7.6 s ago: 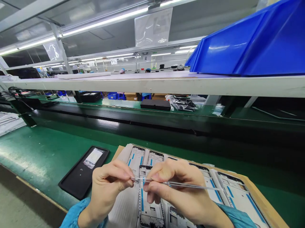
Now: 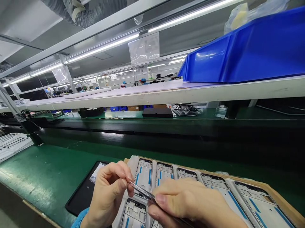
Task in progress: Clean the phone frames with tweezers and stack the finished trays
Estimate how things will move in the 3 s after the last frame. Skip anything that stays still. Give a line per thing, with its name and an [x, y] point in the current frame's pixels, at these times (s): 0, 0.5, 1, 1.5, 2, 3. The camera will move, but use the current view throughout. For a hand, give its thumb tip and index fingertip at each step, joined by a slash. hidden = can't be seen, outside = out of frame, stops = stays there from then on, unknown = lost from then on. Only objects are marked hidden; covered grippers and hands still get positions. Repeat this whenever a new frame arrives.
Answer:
metal tweezers: hidden hidden hidden [271, 205] [265, 195] [202, 193]
phone frame with blue strips: hidden hidden [161, 227] outside outside [155, 213]
left hand: [128, 180]/[124, 179] [133, 187]/[124, 182] [124, 180]/[123, 170] outside/[166, 211] outside/[167, 210] [146, 171]/[148, 160]

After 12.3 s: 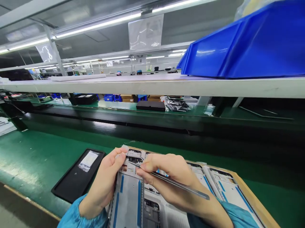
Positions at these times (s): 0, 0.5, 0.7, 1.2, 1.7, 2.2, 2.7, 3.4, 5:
metal tweezers: [168, 180] [168, 176] [166, 179] [164, 191] [184, 194] [165, 200] [166, 198] [163, 196] [168, 191]
phone frame with blue strips: [128, 198] [130, 199] [128, 200] [127, 201] [126, 193] [128, 204] [127, 206] [126, 204] [127, 201]
left hand: [127, 151]/[129, 153] [129, 159]/[132, 155] [129, 159]/[132, 157] [131, 158]/[135, 158] [128, 156]/[130, 156] [131, 161]/[130, 160] [133, 162]/[133, 161] [128, 161]/[130, 160] [129, 161]/[134, 161]
right hand: [140, 171]/[149, 182] [140, 170]/[151, 181] [138, 169]/[148, 183] [141, 177]/[142, 187] [157, 183]/[160, 189] [147, 182]/[148, 194] [142, 182]/[144, 191] [143, 184]/[143, 190] [168, 189]/[151, 181]

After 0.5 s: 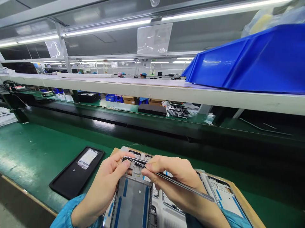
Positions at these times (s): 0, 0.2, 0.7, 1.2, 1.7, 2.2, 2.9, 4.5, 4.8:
metal tweezers: [172, 180] [169, 182] [166, 194] [187, 198] [168, 202] [169, 200] [167, 198] [173, 193] [170, 204]
phone frame with blue strips: [132, 199] [131, 200] [130, 200] [128, 193] [129, 204] [129, 206] [128, 204] [129, 201] [131, 205]
left hand: [134, 160]/[135, 157] [134, 160]/[135, 159] [136, 159]/[138, 160] [132, 157]/[133, 157] [134, 162]/[133, 161] [137, 164]/[135, 162] [132, 162]/[133, 162] [133, 162]/[136, 163] [135, 165]/[138, 163]
right hand: [144, 171]/[154, 183] [143, 170]/[151, 185] [145, 178]/[144, 189] [161, 185]/[164, 191] [150, 183]/[150, 196] [146, 183]/[147, 192] [147, 185]/[147, 191] [173, 191]/[156, 182] [158, 204]/[153, 198]

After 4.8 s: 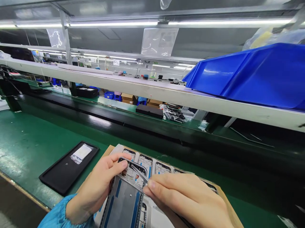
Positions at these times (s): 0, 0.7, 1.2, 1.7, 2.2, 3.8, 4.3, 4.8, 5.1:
metal tweezers: [164, 199] [157, 199] [161, 195] [155, 194] [157, 200] hidden hidden hidden [288, 170]
phone frame with blue strips: [124, 199] [123, 204] [126, 204] [122, 202] [123, 204] [119, 200] outside outside outside
left hand: [132, 161]/[134, 160] [130, 164]/[131, 163] [131, 164]/[132, 162] [129, 161]/[130, 161] [131, 165]/[131, 161] [128, 161]/[127, 162] [163, 198]/[166, 199] outside outside
right hand: [153, 199]/[148, 194] [145, 188]/[143, 198] [143, 182]/[141, 189] [142, 184]/[139, 188] [143, 185]/[139, 192] unknown

